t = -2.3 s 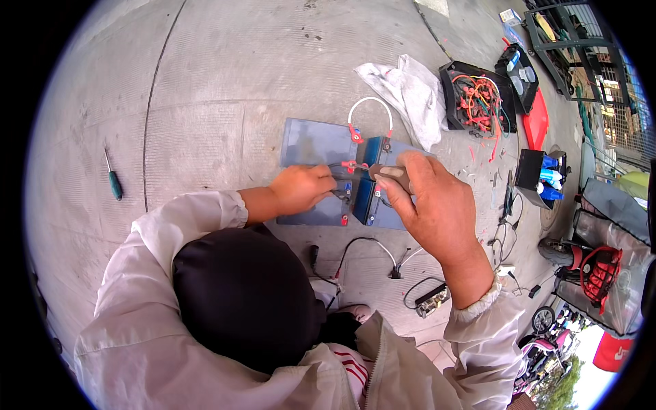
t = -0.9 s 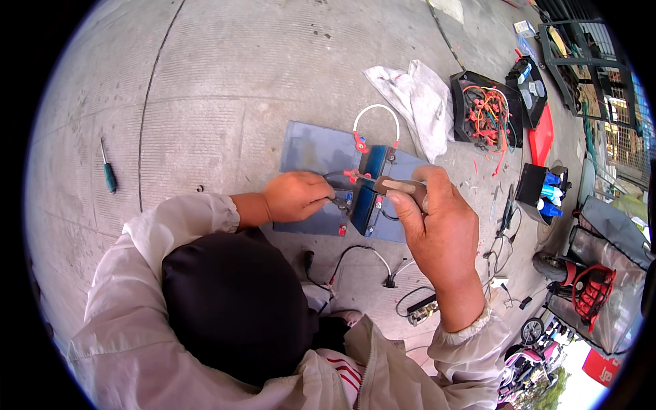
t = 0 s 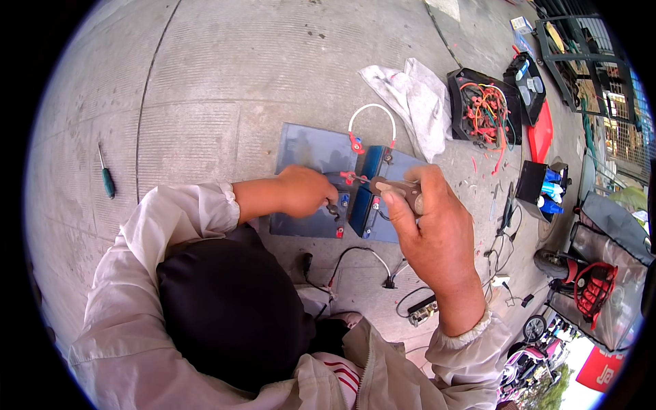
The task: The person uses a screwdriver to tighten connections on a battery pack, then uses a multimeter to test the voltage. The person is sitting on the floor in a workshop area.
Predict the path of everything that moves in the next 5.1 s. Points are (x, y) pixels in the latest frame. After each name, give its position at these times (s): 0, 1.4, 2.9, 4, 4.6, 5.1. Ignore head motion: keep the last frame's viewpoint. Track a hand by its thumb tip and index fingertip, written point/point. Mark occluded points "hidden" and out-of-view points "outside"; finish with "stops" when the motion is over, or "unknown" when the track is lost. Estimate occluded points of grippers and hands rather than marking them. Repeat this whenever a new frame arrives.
right hand: (387, 198)/(413, 181) (394, 201)/(414, 177) (394, 213)/(407, 179) (384, 204)/(413, 189) (388, 199)/(423, 196) (375, 197)/(417, 198)

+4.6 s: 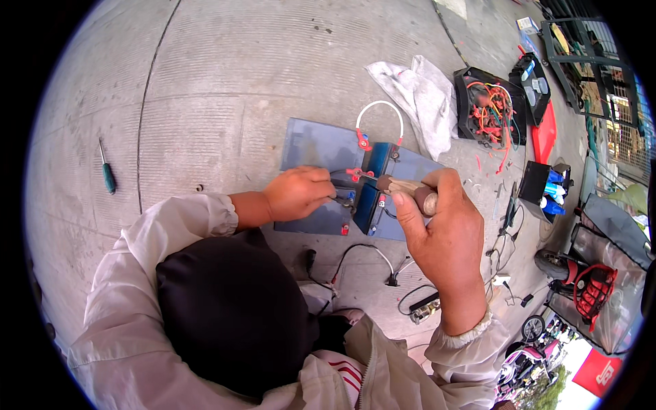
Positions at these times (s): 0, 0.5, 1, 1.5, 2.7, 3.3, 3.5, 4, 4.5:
brown-handled screwdriver: (401, 190) (397, 189) (401, 188) (394, 194) (402, 195) (399, 243) (399, 241) (390, 243) (393, 232)
right hand: (396, 196)/(431, 194) (383, 195)/(425, 196) (396, 199)/(431, 188) (383, 206)/(420, 201) (389, 203)/(420, 192) (394, 257)/(418, 241) (393, 254)/(416, 237) (386, 262)/(404, 235) (392, 258)/(410, 234)

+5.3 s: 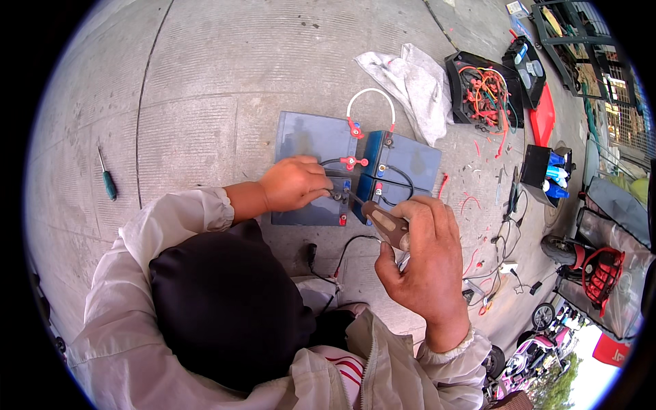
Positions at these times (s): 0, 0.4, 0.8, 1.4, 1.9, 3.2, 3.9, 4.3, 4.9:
right hand: (387, 230)/(404, 208) (385, 234)/(405, 212) (391, 242)/(410, 221) (384, 235)/(408, 213) (388, 227)/(413, 208) (386, 237)/(400, 208) (389, 239)/(403, 213) (387, 235)/(406, 211) (379, 237)/(399, 208)

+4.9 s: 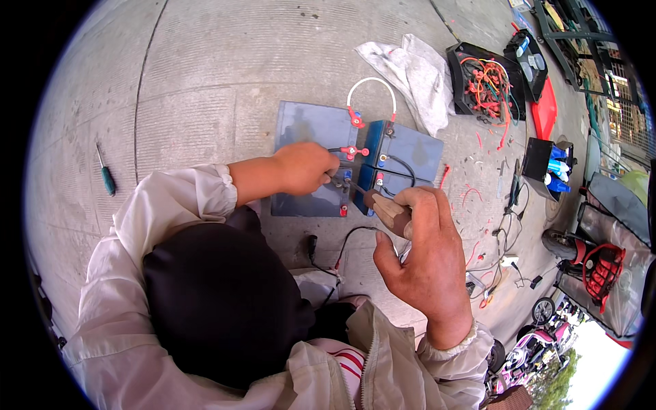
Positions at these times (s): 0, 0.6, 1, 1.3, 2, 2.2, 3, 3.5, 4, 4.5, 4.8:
right hand: (381, 227)/(401, 198) (380, 230)/(395, 197) (378, 223)/(403, 199) (377, 226)/(400, 199) (382, 228)/(400, 194) (392, 226)/(407, 197) (407, 237)/(413, 211) (402, 239)/(405, 212) (394, 249)/(391, 216) (395, 244)/(401, 213) (397, 255)/(387, 225)

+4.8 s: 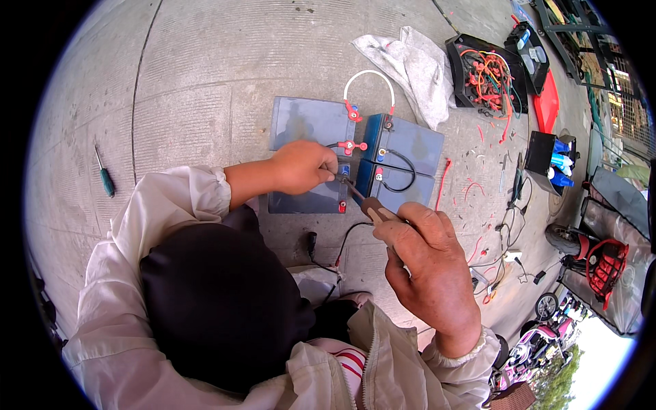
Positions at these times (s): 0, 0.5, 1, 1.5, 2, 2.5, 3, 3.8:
right hand: (396, 252)/(384, 221) (392, 247)/(386, 209) (392, 239)/(383, 204) (391, 238)/(391, 205) (390, 230)/(400, 198) (381, 229)/(390, 195) (396, 228)/(404, 190) (387, 224)/(404, 184)

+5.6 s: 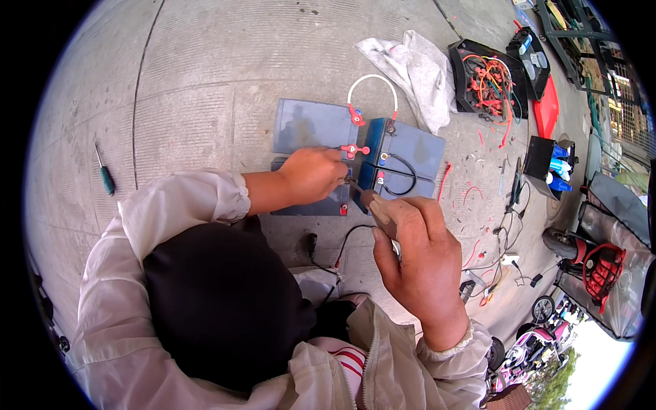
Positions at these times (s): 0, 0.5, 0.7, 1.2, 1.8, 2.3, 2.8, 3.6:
right hand: (372, 238)/(399, 194) (380, 234)/(399, 195) (378, 230)/(401, 201) (367, 237)/(396, 202) (386, 237)/(404, 200) (371, 235)/(398, 206) (369, 241)/(401, 216) (373, 246)/(387, 204)

